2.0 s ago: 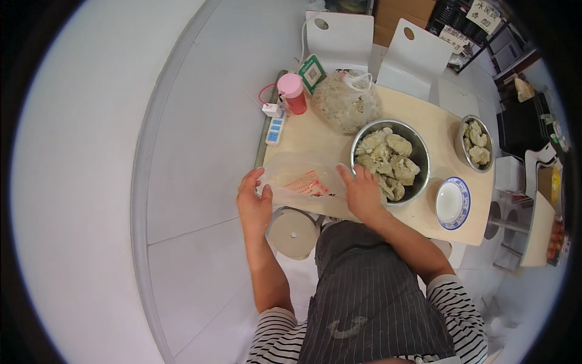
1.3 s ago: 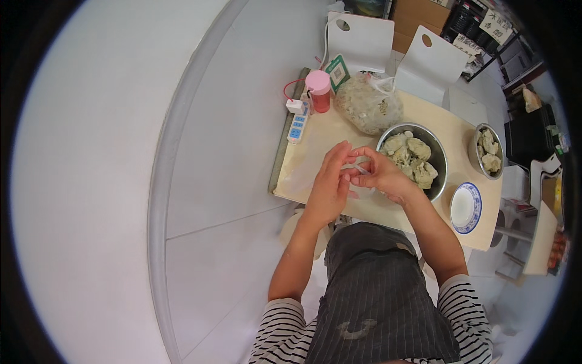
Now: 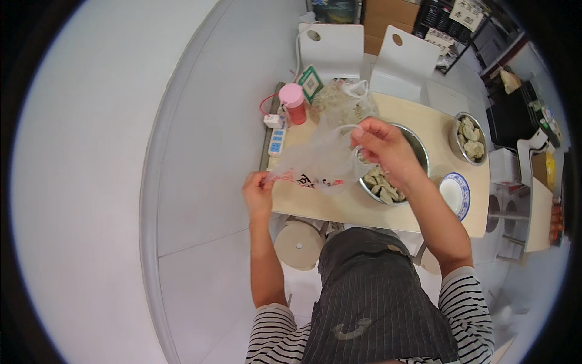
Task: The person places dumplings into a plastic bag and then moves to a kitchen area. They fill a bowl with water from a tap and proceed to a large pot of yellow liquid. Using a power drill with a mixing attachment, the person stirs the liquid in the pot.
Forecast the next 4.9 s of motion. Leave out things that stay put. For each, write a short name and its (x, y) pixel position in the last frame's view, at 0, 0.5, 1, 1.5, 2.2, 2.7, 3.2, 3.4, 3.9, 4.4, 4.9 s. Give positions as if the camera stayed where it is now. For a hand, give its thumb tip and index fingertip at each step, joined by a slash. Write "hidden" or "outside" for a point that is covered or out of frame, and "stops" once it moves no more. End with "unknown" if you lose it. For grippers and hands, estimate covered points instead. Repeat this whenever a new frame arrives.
translucent plastic bag with red print: (318, 166) (419, 143) (477, 167) (498, 195) (487, 195) (484, 180) (471, 171) (469, 170) (469, 167) (477, 170) (483, 178)
left hand: (271, 182)/(267, 176) (332, 159)/(327, 153) (441, 159)/(442, 158) (458, 157)/(457, 159) (450, 141)/(451, 136) (456, 126)/(456, 119) (451, 120)/(452, 114) (452, 122)/(456, 115) (462, 124)/(466, 117) (490, 136)/(496, 132) (511, 168)/(515, 162)
right hand: (356, 131)/(356, 138) (487, 133)/(481, 138) (537, 186)/(537, 179) (542, 230)/(540, 224) (510, 241)/(514, 238) (496, 235)/(499, 234) (476, 222)/(474, 218) (469, 219)/(468, 217) (460, 215)/(458, 212) (458, 212)/(455, 209) (454, 208)/(452, 204)

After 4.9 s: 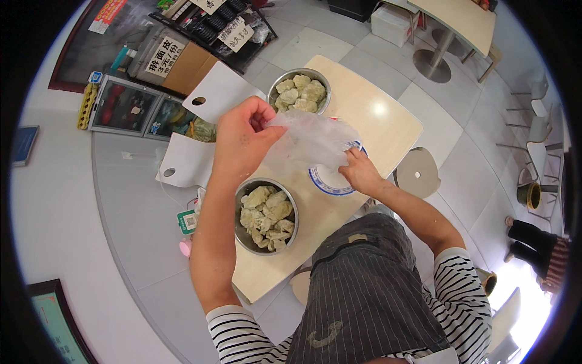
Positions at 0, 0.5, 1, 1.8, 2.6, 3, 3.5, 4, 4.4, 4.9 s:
translucent plastic bag with red print: (311, 143) (318, 143) (323, 148) (313, 146) (213, 177) (186, 272) (221, 279) (219, 279) (238, 261) (244, 258)
left hand: (280, 129)/(270, 124) (300, 124)/(291, 119) (305, 121)/(290, 121) (270, 138)/(264, 134) (186, 178)/(172, 174) (178, 273)/(161, 262) (231, 309)/(231, 306) (238, 298)/(240, 294) (242, 273)/(235, 269) (256, 269)/(234, 260)
right hand: (347, 174)/(343, 171) (352, 168)/(351, 165) (362, 168)/(359, 165) (368, 162)/(365, 157) (221, 173)/(227, 171) (159, 267)/(165, 264) (211, 259)/(204, 255) (229, 274)/(223, 273) (239, 261)/(235, 253) (245, 256)/(243, 253)

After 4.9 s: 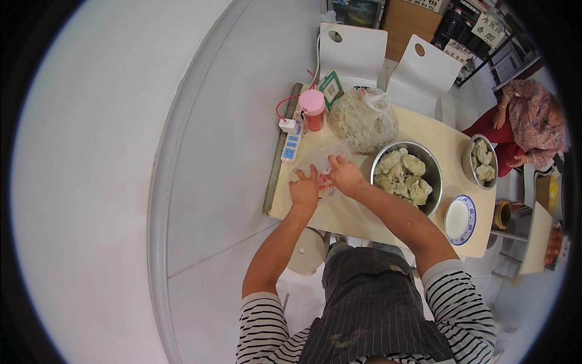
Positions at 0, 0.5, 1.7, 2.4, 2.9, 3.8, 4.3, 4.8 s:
blue and white patterned bowl: (460, 219) (460, 219) (447, 214) (493, 279) (509, 301) (544, 189) (539, 121) (525, 73)
left hand: (314, 194)/(310, 164) (306, 206)/(305, 168) (396, 226)/(398, 222) (464, 266)/(465, 264) (449, 279)/(448, 278) (490, 190)/(488, 189) (489, 153)/(487, 155) (491, 60)/(489, 61)
right hand: (335, 179)/(334, 172) (341, 164)/(331, 148) (446, 237)/(453, 226) (486, 299)/(490, 292) (505, 316)/(508, 310) (547, 202)/(547, 197) (544, 130)/(543, 128) (530, 79)/(530, 78)

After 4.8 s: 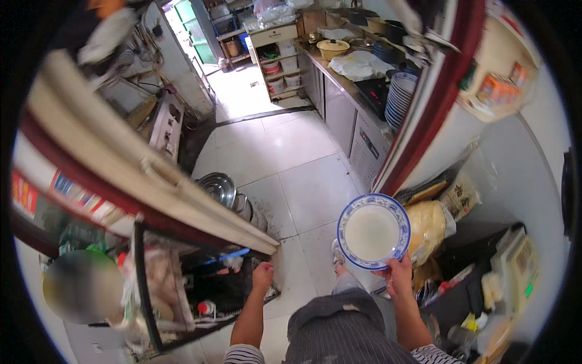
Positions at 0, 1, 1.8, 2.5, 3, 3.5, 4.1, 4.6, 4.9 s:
blue and white patterned bowl: (374, 231) (248, 55) (213, 41) (193, 36) (181, 40) (173, 49) (168, 57) (160, 57) (160, 57)
left hand: (271, 270)/(270, 271) (212, 123)/(212, 125) (196, 81)/(197, 83) (200, 78)/(201, 80) (182, 70)/(183, 71) (185, 63)/(185, 64) (192, 55)/(193, 55) stops
right hand: (387, 262)/(390, 244) (255, 55)/(257, 54) (218, 39)/(219, 39) (197, 34)/(197, 35) (184, 38)/(184, 38) (176, 47)/(176, 48) (169, 55)/(169, 54) (162, 55)/(159, 55) (162, 55)/(160, 55)

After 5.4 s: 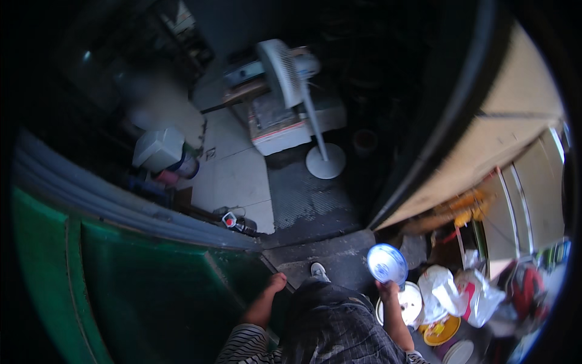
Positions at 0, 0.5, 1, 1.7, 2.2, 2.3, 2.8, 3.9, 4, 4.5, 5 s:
blue and white patterned bowl: (387, 266) (250, 142) (194, 115) (175, 114) (140, 133) (138, 136) (118, 157) (102, 198) (104, 201) (104, 202) (101, 197)
white tap handle: hidden hidden hidden hidden hidden hidden (81, 186) (86, 205) stops
left hand: (287, 280)/(287, 280) (263, 249)/(265, 249) (219, 200)/(220, 200) (174, 161)/(175, 162) (146, 162)/(147, 162) (137, 162)/(139, 162) (107, 167)/(107, 167) (90, 208)/(89, 207) (90, 208)/(89, 207) (101, 197)/(101, 196) (102, 196)/(101, 196)
right hand: (389, 281)/(392, 273) (266, 154)/(269, 143) (203, 117)/(204, 111) (179, 115)/(180, 113) (145, 127)/(145, 128) (141, 132)/(142, 132) (122, 153)/(121, 153) (105, 197)/(103, 197) (107, 199)/(106, 198) (108, 200)/(109, 199) (101, 195)/(103, 194)

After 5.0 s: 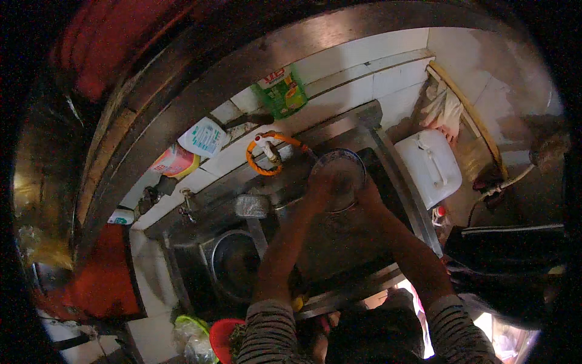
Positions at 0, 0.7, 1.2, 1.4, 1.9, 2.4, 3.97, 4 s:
blue and white patterned bowl: (339, 180) (338, 182) (327, 185) (335, 185) (322, 188) (332, 202) (349, 259) (359, 267)
white tap handle: (266, 147) (266, 147) (266, 147) (266, 147) (266, 147) (278, 141) (344, 205) (344, 205)
left hand: (344, 194)/(341, 179) (323, 202)/(317, 194) (322, 205)/(317, 200) (324, 204)/(320, 200) (318, 208)/(316, 206) (295, 145)/(296, 136) (401, 243)/(400, 222) (416, 251)/(418, 230)
right hand: (346, 187)/(353, 173) (353, 200)/(355, 183) (318, 189)/(315, 178) (321, 196)/(317, 187) (327, 218)/(325, 212) (339, 206)/(337, 199) (410, 280)/(411, 269) (422, 285)/(423, 274)

